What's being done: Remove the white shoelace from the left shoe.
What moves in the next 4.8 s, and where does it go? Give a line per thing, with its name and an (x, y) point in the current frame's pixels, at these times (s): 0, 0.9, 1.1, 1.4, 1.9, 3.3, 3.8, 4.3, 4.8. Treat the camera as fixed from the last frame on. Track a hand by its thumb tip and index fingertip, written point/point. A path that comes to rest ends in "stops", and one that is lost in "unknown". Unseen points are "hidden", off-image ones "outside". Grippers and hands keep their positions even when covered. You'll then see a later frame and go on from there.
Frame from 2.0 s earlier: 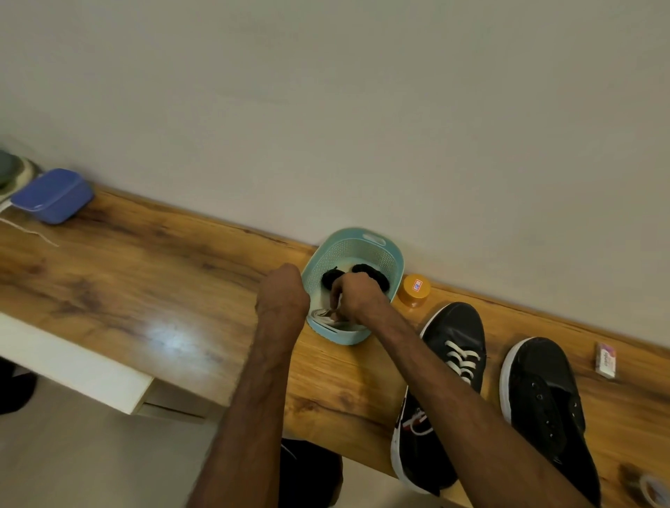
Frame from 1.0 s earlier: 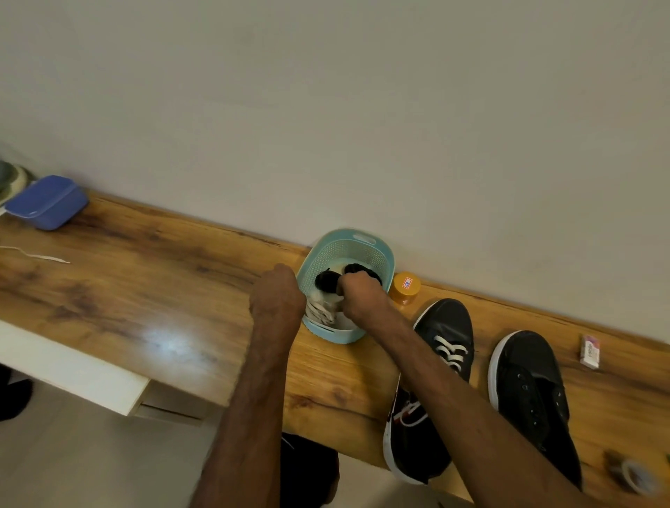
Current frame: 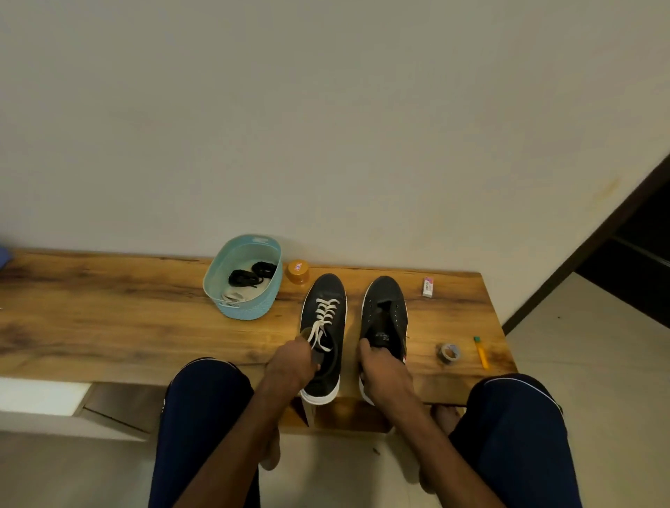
black sneaker with white sole: (322, 338) (332, 350) (330, 349) (333, 351) (335, 351) (335, 356) (336, 358) (336, 355) (343, 352)
white shoelace: (322, 316) (331, 320) (330, 318) (335, 317) (332, 321) (335, 329) (335, 326) stops
left hand: (317, 360)/(305, 348) (315, 316)/(324, 312) (311, 324)/(316, 312) (328, 337)/(328, 327) (327, 329)/(336, 337) (252, 288)/(259, 293) (338, 357)/(328, 320) (326, 341)/(320, 318) (314, 331)/(317, 327)
right hand: (365, 368)/(361, 346) (327, 346)/(340, 325) (335, 331)/(339, 321) (356, 292)/(352, 302) (340, 339)/(337, 325) (394, 285)/(384, 297) (340, 363)/(349, 322) (345, 355)/(354, 313) (354, 351)/(361, 303)

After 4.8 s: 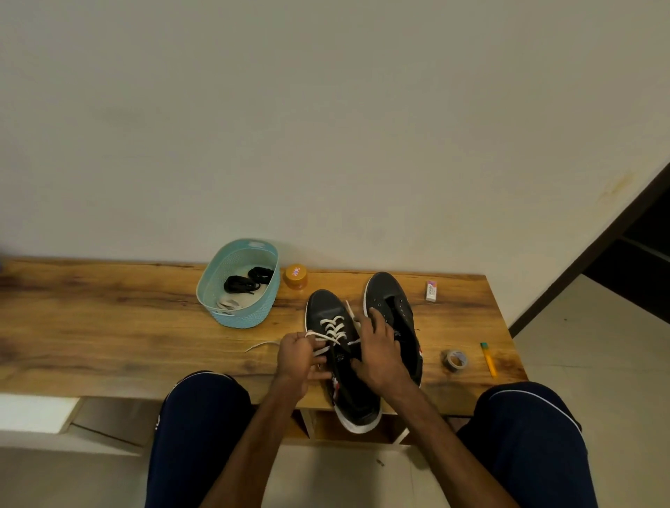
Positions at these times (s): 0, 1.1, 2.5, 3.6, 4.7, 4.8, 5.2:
black sneaker with white sole: (343, 361) (340, 361) (327, 361) stops
left hand: (312, 339)/(316, 335) (341, 339)/(340, 324) (310, 354)/(304, 349) (315, 359)/(299, 339) (315, 353)/(305, 343) (317, 353)/(307, 345) (322, 337)/(313, 320)
right hand: (355, 360)/(361, 309) (355, 343)/(358, 337) (326, 333)/(326, 342) (344, 313)/(337, 318) (342, 326)/(342, 330) (359, 314)/(357, 319) (340, 329)/(342, 318)

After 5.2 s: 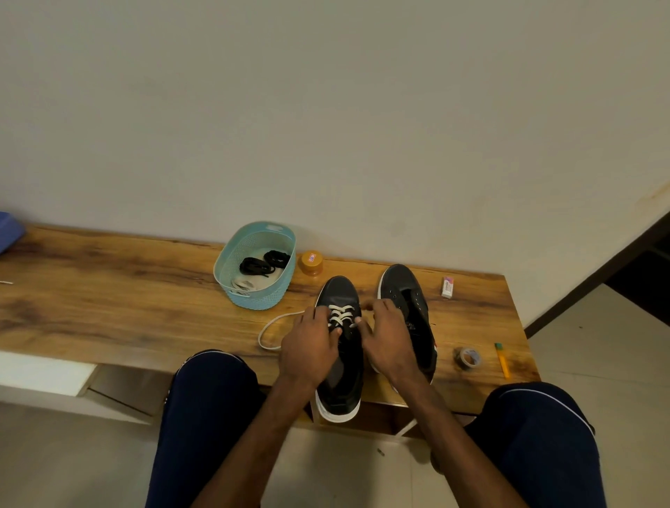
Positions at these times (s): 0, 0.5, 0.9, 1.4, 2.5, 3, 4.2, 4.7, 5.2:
white shoelace: (341, 316) (341, 315) (342, 320) (339, 322) (341, 322) (330, 326) (339, 321) stops
left hand: (338, 324)/(329, 306) (331, 343)/(334, 309) (333, 330)/(332, 313) (316, 331)/(316, 317) (313, 309)/(326, 312) (309, 325)/(305, 303) (343, 352)/(315, 305) (338, 357)/(301, 329) (335, 359)/(300, 331)
right hand: (357, 318)/(359, 307) (343, 358)/(357, 332) (350, 363)/(359, 340) (353, 363)/(361, 342) (347, 346)/(361, 331) (357, 350)/(367, 330) (346, 347)/(341, 324) (349, 317)/(355, 334) (347, 334)/(347, 325)

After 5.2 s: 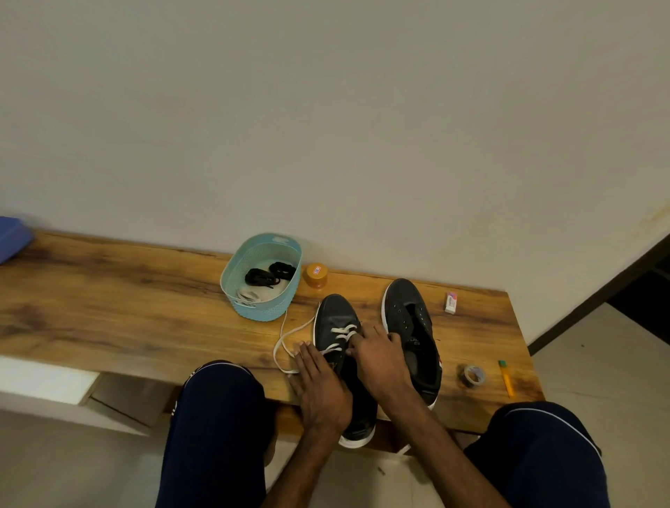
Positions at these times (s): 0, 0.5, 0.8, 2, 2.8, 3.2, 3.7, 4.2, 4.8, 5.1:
white shoelace: (341, 336) (343, 334) (343, 335) (340, 335) (344, 336) (349, 335) (353, 337) (360, 335) (368, 331) (365, 327)
left hand: (339, 372)/(304, 343) (345, 371)/(305, 341) (345, 373)/(305, 343) (335, 349)/(328, 335) (334, 363)/(313, 335) (337, 363)/(312, 332) (338, 363)/(311, 333) (342, 359)/(320, 333) (354, 350)/(354, 325) (349, 336)/(345, 331)
right hand: (351, 347)/(351, 338) (352, 340)/(357, 339) (365, 320)/(358, 328) (349, 345)/(343, 326) (353, 332)/(373, 356) (386, 311)/(387, 345) (400, 344)/(410, 370) (415, 304)/(407, 311) (377, 298)/(366, 286) (380, 323)/(382, 319)

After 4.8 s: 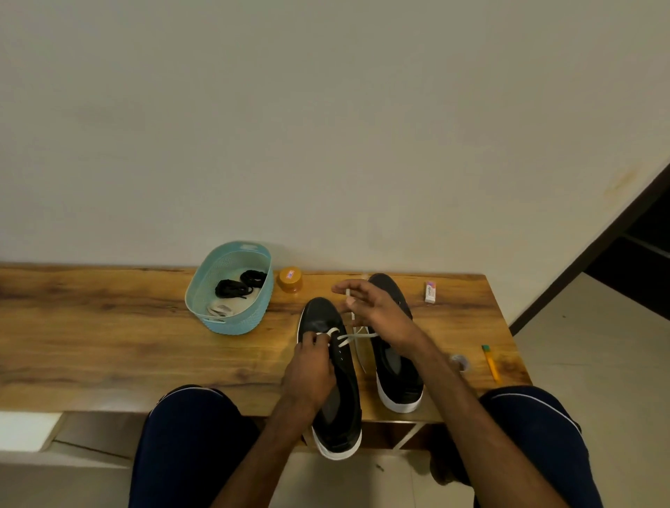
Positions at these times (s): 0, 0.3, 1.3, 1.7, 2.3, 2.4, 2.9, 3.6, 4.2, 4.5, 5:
left hand: (332, 357)/(330, 330) (325, 343)/(322, 338) (321, 338)/(318, 332) (257, 316)/(256, 315) (285, 325)/(288, 319) (233, 315)/(234, 310) (313, 340)/(314, 322) (335, 344)/(330, 336) (333, 341)/(325, 338) (299, 302)/(312, 314) (317, 317)/(309, 301)
right hand: (349, 301)/(336, 290) (355, 326)/(357, 322) (337, 374)/(343, 355) (343, 375)/(345, 362) (339, 373)/(346, 363) (339, 373)/(347, 365) (335, 371)/(339, 348) (345, 358)/(342, 346) (359, 349)/(359, 346) (364, 353)/(363, 354) (356, 358)/(356, 357)

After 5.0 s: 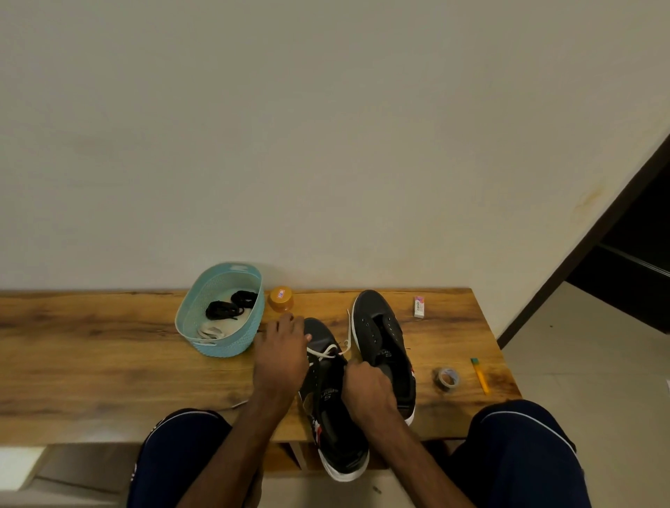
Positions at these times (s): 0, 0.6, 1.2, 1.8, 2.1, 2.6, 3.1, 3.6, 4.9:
white shoelace: (326, 352) (321, 353) (323, 355) (310, 356) (287, 368) (275, 362) (292, 364) (291, 364) (310, 360)
left hand: (308, 335)/(300, 319) (298, 342)/(288, 330) (318, 353)/(319, 340) (289, 343)/(288, 334) (275, 348)/(255, 326) (321, 405)/(298, 362) (331, 403)/(297, 369) stops
right hand: (348, 376)/(348, 374) (330, 373)/(338, 351) (329, 379)/(342, 350) (329, 372)/(347, 336) (329, 371)/(333, 337) (320, 380)/(309, 351) (334, 338)/(341, 357) (333, 357)/(331, 365) (379, 303)/(375, 308)

